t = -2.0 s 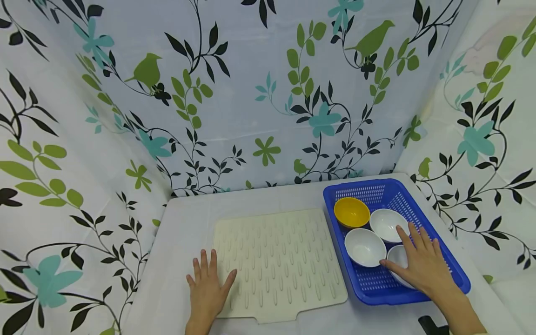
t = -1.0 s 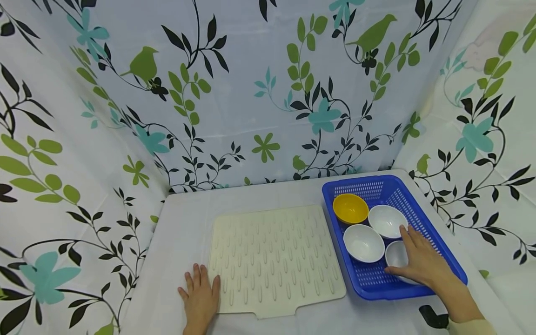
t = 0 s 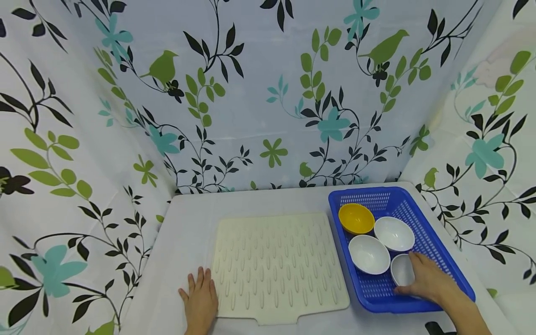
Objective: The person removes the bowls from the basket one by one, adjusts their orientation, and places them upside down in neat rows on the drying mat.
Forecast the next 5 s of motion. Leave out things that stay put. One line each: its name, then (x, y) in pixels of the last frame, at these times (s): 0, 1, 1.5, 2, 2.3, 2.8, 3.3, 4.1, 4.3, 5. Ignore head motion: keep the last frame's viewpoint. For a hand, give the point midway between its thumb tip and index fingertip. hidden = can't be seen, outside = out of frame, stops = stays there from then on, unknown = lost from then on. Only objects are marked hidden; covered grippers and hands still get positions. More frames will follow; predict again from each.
white bowl: (409, 271) (407, 256) (377, 240) (347, 243) (332, 245) (313, 250) (299, 254) (277, 267) (274, 268) (270, 271)
left hand: (206, 274) (204, 276) (204, 276) (204, 277) (204, 278) (204, 278) (206, 276) (252, 270) (258, 274) (259, 275)
right hand: (396, 270) (395, 255) (363, 241) (334, 241) (319, 243) (299, 248) (285, 253) (265, 266) (263, 269) (258, 271)

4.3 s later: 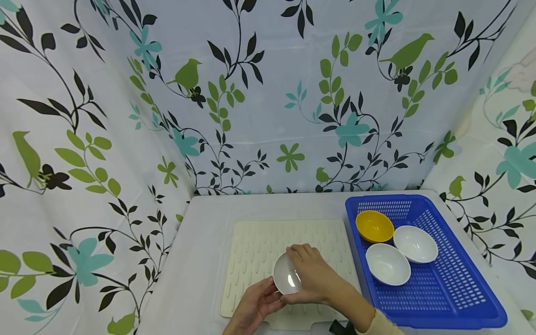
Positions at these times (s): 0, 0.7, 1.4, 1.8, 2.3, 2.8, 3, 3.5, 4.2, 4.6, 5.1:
white bowl: (290, 273) (286, 274) (278, 267) (277, 265) (271, 265) (261, 255) (258, 250) (255, 241) stops
left hand: (274, 277) (275, 279) (261, 267) (263, 271) (255, 270) (247, 256) (247, 250) (245, 242) stops
right hand: (279, 272) (274, 275) (279, 257) (276, 257) (267, 260) (260, 251) (259, 247) (257, 239) (257, 238) (261, 236) (272, 228)

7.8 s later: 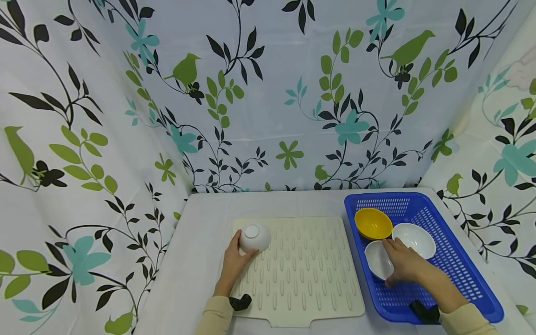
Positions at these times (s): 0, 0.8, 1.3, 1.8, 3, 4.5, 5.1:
white bowl: (384, 260) (384, 260) (385, 257) (387, 247) (373, 237) (324, 243) (311, 248)
left hand: (244, 239) (244, 239) (245, 239) (245, 239) (244, 240) (280, 245) (293, 245)
right hand: (378, 262) (378, 261) (379, 258) (381, 249) (366, 238) (316, 243) (304, 247)

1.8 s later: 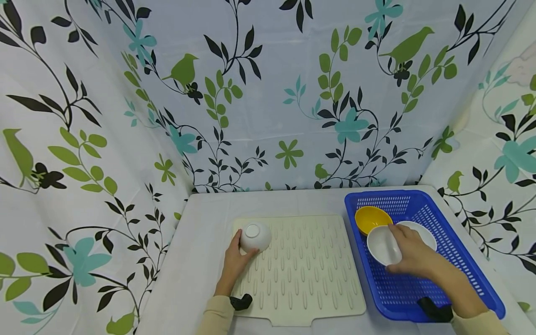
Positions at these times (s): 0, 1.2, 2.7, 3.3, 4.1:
white bowl: (387, 246) (373, 235) (324, 242) (312, 247) (309, 249)
left hand: (245, 238) (245, 240) (280, 244) (293, 244) (292, 247)
right hand: (381, 248) (367, 237) (316, 242) (304, 246) (301, 248)

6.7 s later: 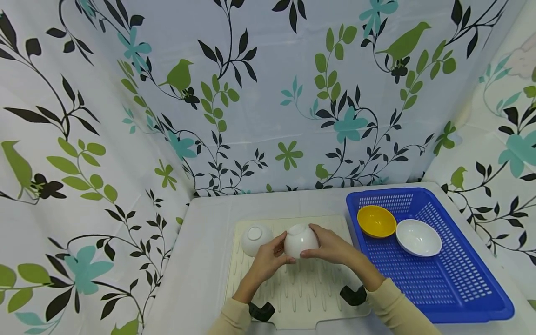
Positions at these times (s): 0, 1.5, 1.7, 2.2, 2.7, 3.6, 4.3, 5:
right hand: (299, 240) (297, 238) (297, 238) (298, 239) (299, 235) (327, 215) (362, 214) (371, 222)

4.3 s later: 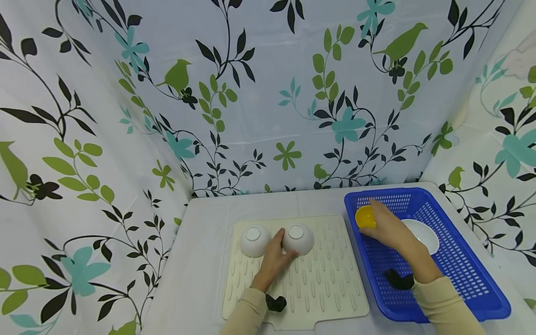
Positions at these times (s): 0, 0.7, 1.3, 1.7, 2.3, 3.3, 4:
yellow bowl: (372, 221) (372, 221) (371, 221) (372, 221) (378, 216) (362, 213) (327, 231)
right hand: (360, 214) (369, 222) (369, 221) (369, 221) (375, 215) (358, 213) (324, 231)

